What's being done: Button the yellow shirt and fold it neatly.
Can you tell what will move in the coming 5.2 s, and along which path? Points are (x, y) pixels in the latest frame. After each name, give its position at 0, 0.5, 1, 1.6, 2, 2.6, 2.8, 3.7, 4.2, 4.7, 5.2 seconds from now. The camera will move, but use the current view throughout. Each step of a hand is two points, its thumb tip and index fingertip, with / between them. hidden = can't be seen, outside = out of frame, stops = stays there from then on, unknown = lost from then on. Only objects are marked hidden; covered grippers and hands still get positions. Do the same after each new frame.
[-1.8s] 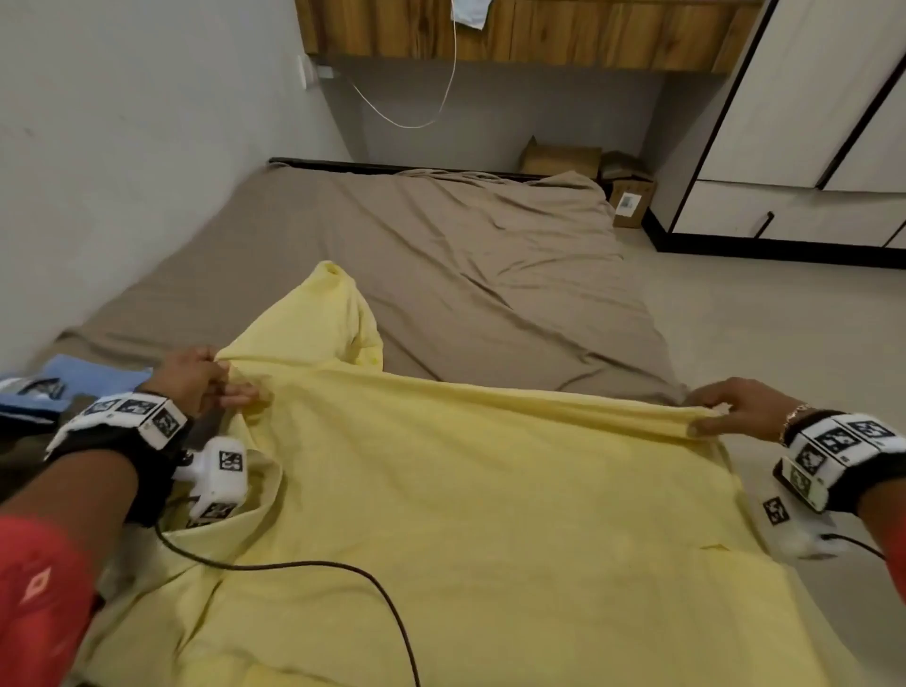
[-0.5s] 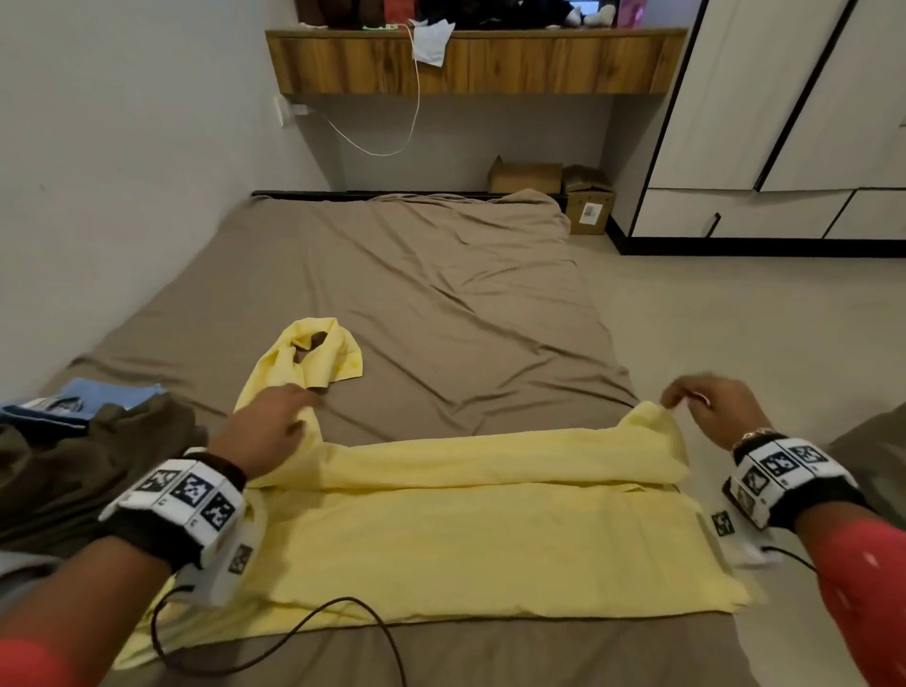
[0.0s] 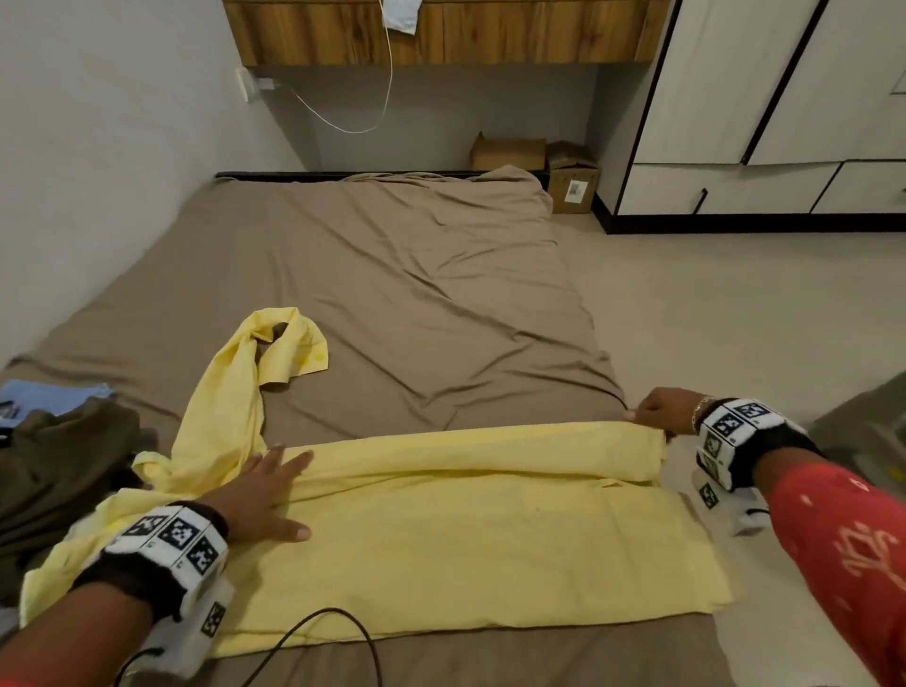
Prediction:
yellow button-up shirt: (425, 524) (434, 523) (416, 520) (400, 529) (389, 533) (379, 537) (351, 528) (346, 537) (377, 522) (386, 529) (391, 537)
left hand: (309, 535)/(307, 447) (312, 538)/(304, 449) (300, 504)/(303, 442) (232, 546)/(254, 522) (268, 562)/(284, 506) (183, 502)/(195, 476) (135, 495)/(151, 474) (103, 510)/(115, 514) (102, 514)/(116, 516) (124, 522)/(118, 518) (124, 515)/(128, 511)
right hand: (624, 418)/(654, 441) (659, 422)/(633, 417) (624, 509)/(613, 465) (673, 555)/(632, 507) (476, 527)/(488, 460) (538, 410)/(537, 364) (370, 362)/(357, 354) (452, 481)/(421, 462) (386, 388)/(396, 381) (481, 431)/(523, 426) (559, 425)/(558, 422)

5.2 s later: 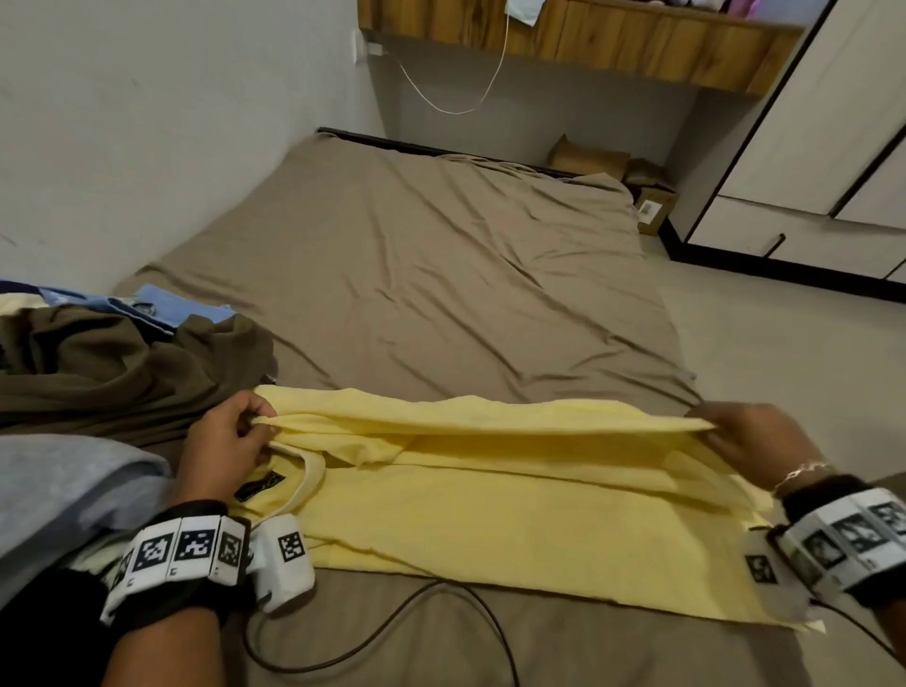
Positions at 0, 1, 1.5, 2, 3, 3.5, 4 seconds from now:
yellow button-up shirt: (510, 496) (515, 497) (512, 501) (501, 489) (504, 490) (524, 490) (547, 485)
left hand: (265, 425)/(271, 422) (305, 436)/(299, 415) (471, 461)/(440, 389) (473, 504)/(445, 432) (683, 629)/(666, 483) (769, 585)/(715, 460) (808, 607)/(747, 475)
right hand: (683, 427)/(677, 425) (752, 471)/(736, 462) (650, 461)/(655, 411) (774, 500)/(782, 499) (816, 482)/(748, 507) unknown

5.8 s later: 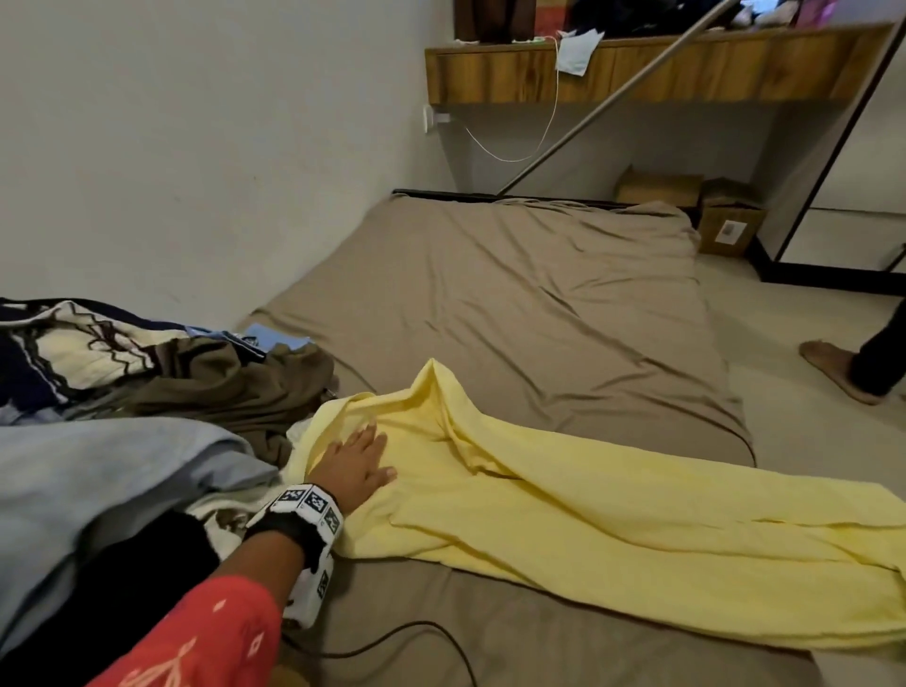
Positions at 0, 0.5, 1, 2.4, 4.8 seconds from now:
yellow button-up shirt: hidden hidden (558, 509) (569, 503) (503, 482)

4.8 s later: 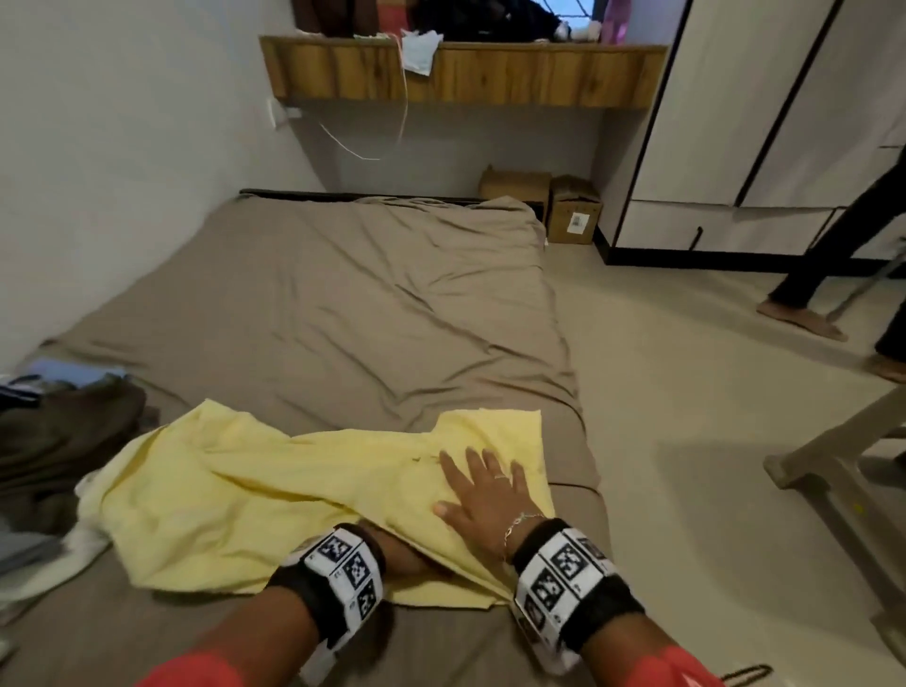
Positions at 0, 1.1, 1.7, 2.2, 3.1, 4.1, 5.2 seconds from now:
yellow button-up shirt: (333, 496) (381, 504) (328, 490) (319, 497) (344, 495) (339, 507) (356, 509)
left hand: (479, 557)/(460, 491) (407, 502)/(411, 448) (371, 480)/(390, 480) (367, 474)/(386, 480) (360, 525)/(392, 474) (330, 515)/(369, 469) (256, 511)/(245, 505)
right hand: (422, 497)/(438, 453) (541, 549)/(526, 486) (420, 487)/(408, 478) (414, 485)/(418, 465) (525, 519)/(531, 512) (459, 488)/(476, 502) (448, 431)/(469, 418)

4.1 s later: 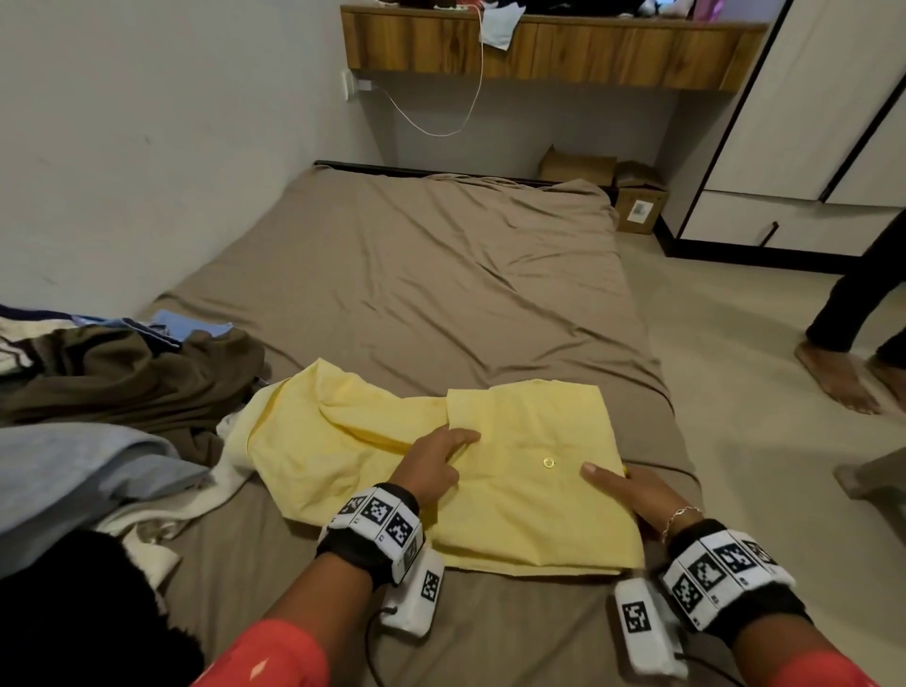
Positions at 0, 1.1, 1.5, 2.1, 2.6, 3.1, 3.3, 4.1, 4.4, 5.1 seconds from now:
yellow button-up shirt: (453, 467) (484, 469) (403, 427) (397, 464) (403, 463) (479, 358) (512, 382) (531, 510) stops
left hand: (445, 474)/(479, 435) (380, 463)/(371, 456) (350, 434)/(352, 446) (322, 464)/(323, 408) (381, 493)/(382, 425) (478, 428)/(448, 357) (453, 464)/(453, 449) (472, 431)/(457, 435) (481, 441)/(468, 436) (444, 434)/(446, 448)
right hand: (575, 460)/(581, 476) (588, 403)/(601, 393) (370, 395)/(398, 360) (425, 472)/(443, 423) (466, 459)/(471, 477) (487, 348)/(490, 303) (541, 497)/(528, 426) (626, 483)/(625, 491) (607, 472)/(604, 475) (670, 510)/(663, 507)

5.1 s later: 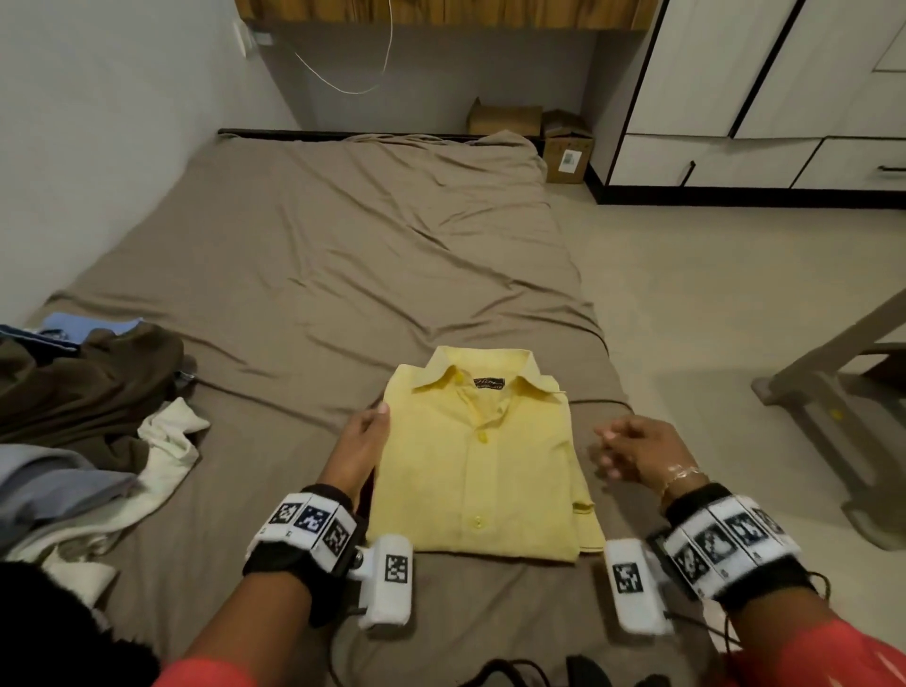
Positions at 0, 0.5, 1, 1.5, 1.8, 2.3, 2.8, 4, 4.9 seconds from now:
yellow button-up shirt: (481, 456) (481, 459) (484, 459) (484, 457) (484, 460) (487, 452) (485, 462) (482, 458) (496, 192)
left hand: (387, 401)/(392, 415) (385, 518)/(403, 508) (410, 511)/(419, 504) (373, 506)/(388, 508) (401, 423)/(400, 460) (401, 438)/(415, 444) (411, 461)/(399, 477) (417, 440)/(413, 453) (444, 190)/(444, 167)
right hand: (606, 439)/(600, 437) (546, 522)/(577, 547) (568, 524)/(577, 532) (574, 528)/(594, 540) (570, 511)/(590, 526) (572, 471)/(567, 470) (569, 488)/(566, 484) (534, 447)/(532, 461) (538, 209)/(536, 188)

